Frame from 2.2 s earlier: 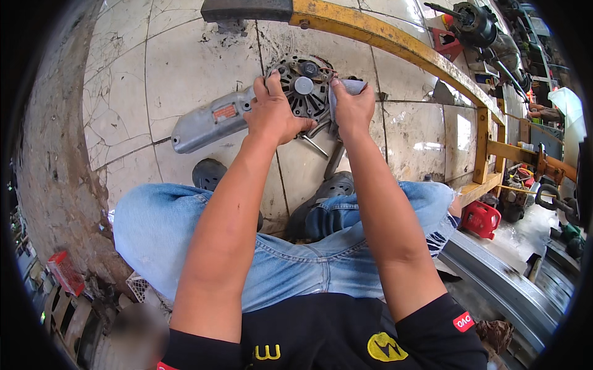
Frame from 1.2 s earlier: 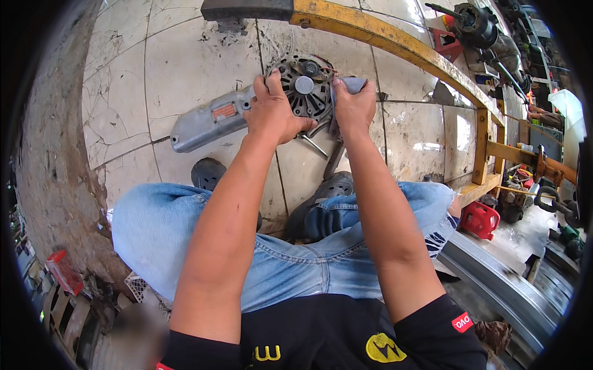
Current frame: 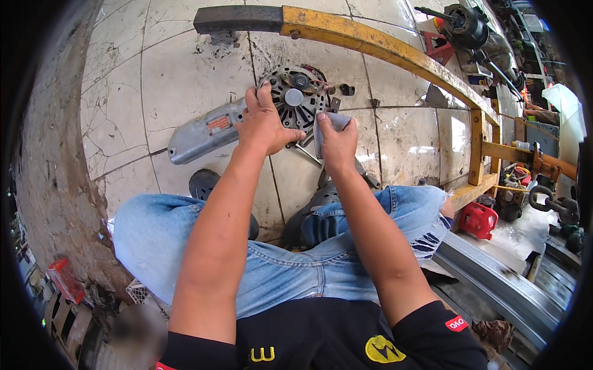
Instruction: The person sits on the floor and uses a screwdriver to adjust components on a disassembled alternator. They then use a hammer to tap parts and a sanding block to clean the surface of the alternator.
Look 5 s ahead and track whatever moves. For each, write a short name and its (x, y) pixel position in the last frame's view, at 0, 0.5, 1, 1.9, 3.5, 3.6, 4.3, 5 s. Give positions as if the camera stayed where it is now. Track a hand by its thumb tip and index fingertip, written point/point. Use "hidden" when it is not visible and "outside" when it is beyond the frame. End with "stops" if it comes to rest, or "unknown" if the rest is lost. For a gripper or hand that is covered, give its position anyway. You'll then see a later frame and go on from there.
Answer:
folded sandpaper, grey and maroon: (330, 126) (336, 100) (331, 122) (335, 129) (337, 87) (336, 90) (334, 87) (331, 88)
left hand: (301, 135)/(264, 85) (302, 134)/(265, 84) (301, 134)/(264, 85) (280, 133)/(283, 67) (295, 143)/(283, 76) (295, 144)/(284, 77) (293, 140)/(287, 71) (289, 142)/(285, 73)
right hand: (322, 108)/(332, 112) (326, 96)/(338, 100) (322, 105)/(332, 109) (330, 117)/(335, 120) (322, 83)/(337, 88) (322, 82)/(338, 87) (322, 81)/(335, 88) (320, 81)/(331, 86)

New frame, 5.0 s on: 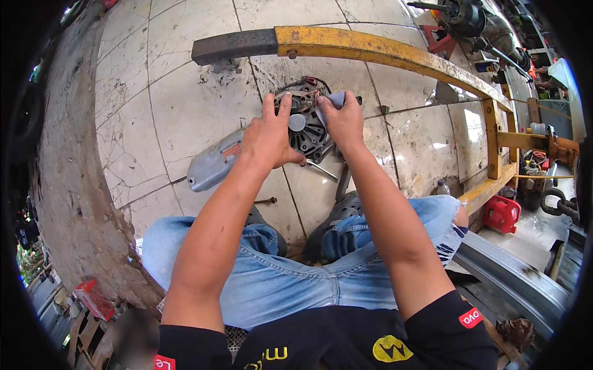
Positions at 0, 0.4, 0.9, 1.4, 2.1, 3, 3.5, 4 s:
folded sandpaper, grey and maroon: (332, 104) (334, 113) (338, 128) (356, 141) (333, 111) (332, 111) (332, 117) (336, 130)
right hand: (320, 98)/(332, 101) (321, 111)/(334, 112) (324, 119)/(333, 124) (346, 129)/(352, 133) (324, 114)/(341, 106) (325, 114)/(338, 105) (326, 120)/(340, 110) (318, 141)/(350, 115)

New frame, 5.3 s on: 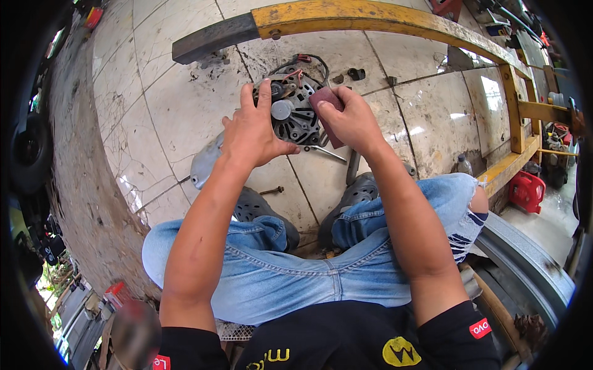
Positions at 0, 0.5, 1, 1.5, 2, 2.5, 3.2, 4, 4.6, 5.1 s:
folded sandpaper, grey and maroon: (327, 108) (331, 113) (325, 112) (330, 122) (325, 111) (330, 122) (328, 117) (336, 128) (333, 122) (323, 114)
right hand: (319, 106)/(324, 100) (321, 102)/(324, 103) (319, 102)/(319, 101) (323, 107)/(324, 106) (320, 102)/(319, 101) (321, 108)/(322, 109) (321, 104)/(321, 103) (331, 114)/(333, 114) (327, 108)/(327, 108) (316, 102)/(316, 105)

